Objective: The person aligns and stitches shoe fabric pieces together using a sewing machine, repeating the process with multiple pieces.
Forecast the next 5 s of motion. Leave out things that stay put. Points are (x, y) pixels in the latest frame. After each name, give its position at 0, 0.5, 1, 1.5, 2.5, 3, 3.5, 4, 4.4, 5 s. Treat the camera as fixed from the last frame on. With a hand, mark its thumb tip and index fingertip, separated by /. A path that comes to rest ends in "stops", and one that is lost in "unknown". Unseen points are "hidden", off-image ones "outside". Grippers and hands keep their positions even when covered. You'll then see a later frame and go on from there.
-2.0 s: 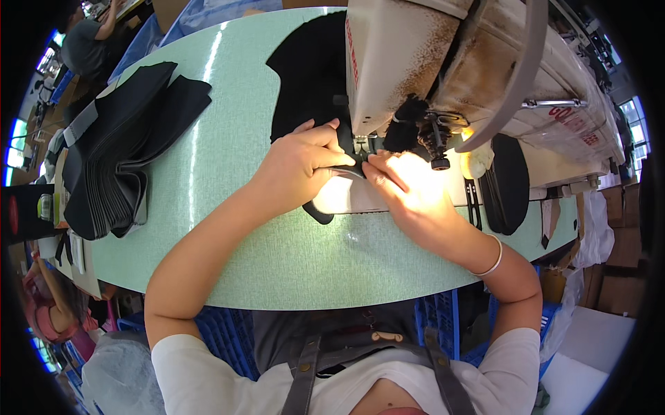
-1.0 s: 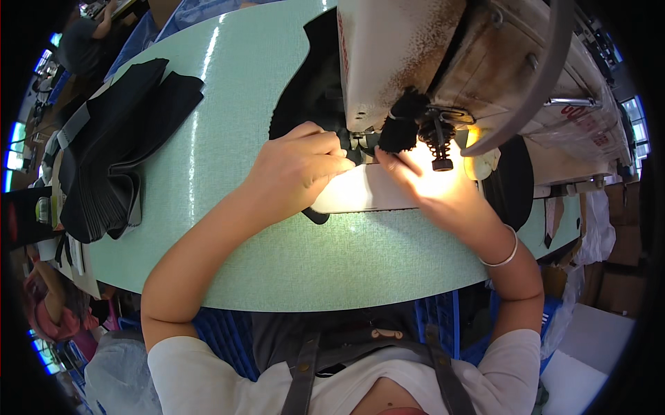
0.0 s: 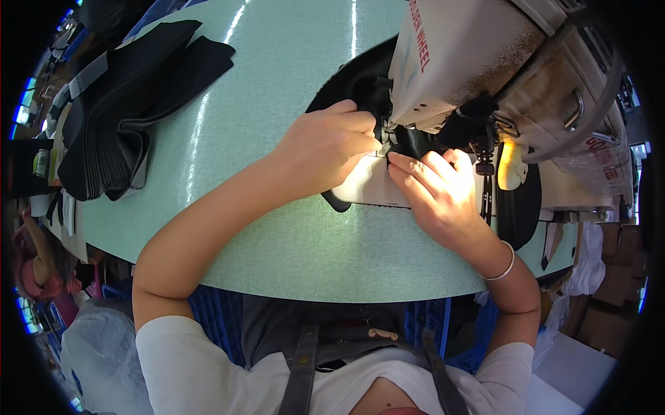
black shoe upper with grey lining: (362, 85) (369, 76) (370, 79) (371, 75) (373, 100) (370, 84) (372, 74) stops
large black fabric panel with grey tab: (123, 75) (123, 75) (123, 75) (123, 75) (123, 75) (123, 75) (123, 75) (123, 75) (128, 58) (115, 61)
left hand: (362, 151)/(373, 146) (354, 160)/(374, 154) (347, 175)/(351, 175) (343, 157)/(350, 155) (351, 184)/(371, 167) (363, 176)/(376, 146) (366, 168)/(372, 134) (204, 69)/(190, 53) (145, 73)/(125, 73) (107, 58)/(103, 70)
right hand: (408, 194)/(402, 175) (413, 182)/(400, 157) (426, 177)/(404, 155) (431, 170)/(427, 150) (413, 198)/(400, 164) (415, 190)/(403, 145) (414, 175)/(396, 133) (502, 150)/(504, 131) (509, 122)/(513, 109) (517, 118)/(523, 105)

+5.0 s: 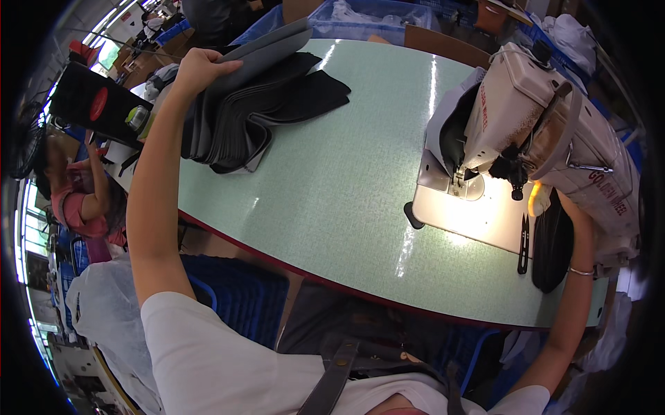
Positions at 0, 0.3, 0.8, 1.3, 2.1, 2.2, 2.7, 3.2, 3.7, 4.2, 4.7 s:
large black fabric panel with grey tab: (237, 64) (206, 60) (353, 251) (394, 269) (397, 271) (397, 272) (398, 270) (401, 287) (388, 277) (388, 249) (397, 205)
black oval fabric piece: (556, 239) (556, 236) (556, 232) (548, 230) (546, 226) (546, 228) (542, 221) (522, 241) (481, 245) (474, 229) (477, 221)
left hand: (238, 59)/(227, 68) (200, 36)/(191, 52) (387, 251)/(422, 208) (422, 254)/(440, 200) (428, 257)/(449, 195) (426, 255)/(447, 193) (428, 248)/(449, 190) (401, 275)/(441, 198) (397, 259)/(443, 198) (393, 252)/(446, 198) (408, 259)/(445, 195)
right hand: (561, 181)/(567, 169) (549, 214)/(539, 200) (469, 230)/(458, 205) (472, 228)/(463, 199) (471, 231)/(467, 207) (470, 230)/(467, 209) (474, 221)/(462, 185) (478, 217)/(464, 190) (470, 224)/(462, 201) (466, 225)/(461, 201) (454, 229)/(462, 194)

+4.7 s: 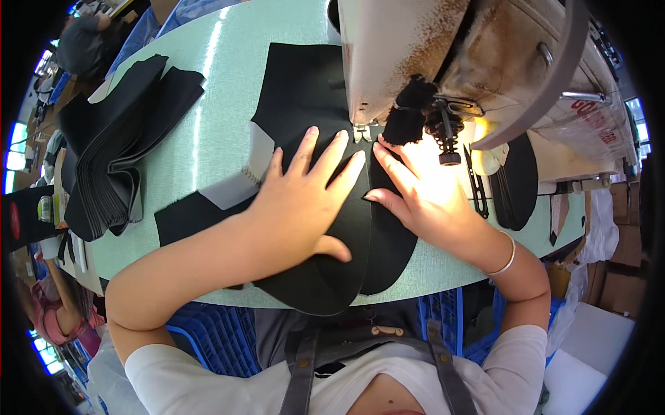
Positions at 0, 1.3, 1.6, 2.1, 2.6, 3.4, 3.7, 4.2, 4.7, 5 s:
large black fabric panel with grey tab: (296, 192) (294, 156) (282, 142) (278, 117) (274, 110) (273, 115) (274, 113) (270, 116) stops
black oval fabric piece: (390, 213) (392, 172) (387, 165) (384, 150) (380, 142) (381, 136) (379, 134) (375, 144) (375, 137) (381, 150)
left hand: (335, 247)/(353, 157) (317, 272)/(341, 254) (328, 246)/(334, 246) (316, 207)/(334, 210) (317, 181)/(345, 178) (338, 173)/(358, 159) (343, 169)/(347, 166) (324, 175)/(337, 173) (338, 164)/(340, 161) (319, 178)/(328, 171)
right hand: (379, 192)/(376, 148) (395, 196)/(384, 164) (394, 181)/(382, 154) (400, 180)/(382, 154) (403, 163)/(386, 145) (413, 161)/(390, 147) (400, 171)/(370, 153) (406, 164)/(406, 154) (410, 158)/(404, 142) (421, 163)/(407, 157)

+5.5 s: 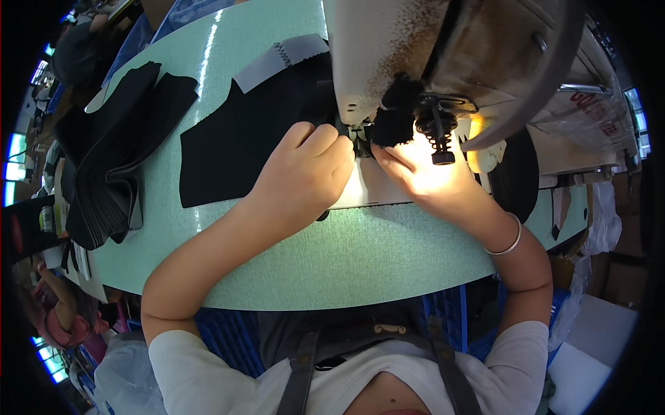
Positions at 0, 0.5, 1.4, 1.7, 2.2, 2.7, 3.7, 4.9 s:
large black fabric panel with grey tab: (268, 124) (266, 148) (273, 145) (279, 156) (289, 136) (294, 139) (306, 182) (306, 182)
black oval fabric piece: (367, 140) (374, 151) (384, 139) (387, 136) (387, 136) (393, 145) (459, 136) (459, 136)
left hand: (335, 171)/(332, 174) (328, 194)/(326, 194) (331, 199)/(358, 169) (215, 276)/(246, 225) (238, 220)/(263, 200) (285, 223)/(289, 217) (228, 28)/(241, 31) outside
right hand: (397, 166)/(377, 145) (408, 179)/(381, 164) (391, 168)/(367, 149) (468, 213)/(463, 193) (450, 113)/(445, 97) (439, 160)/(419, 145) (449, 180)/(458, 178) (490, 106)/(489, 81)

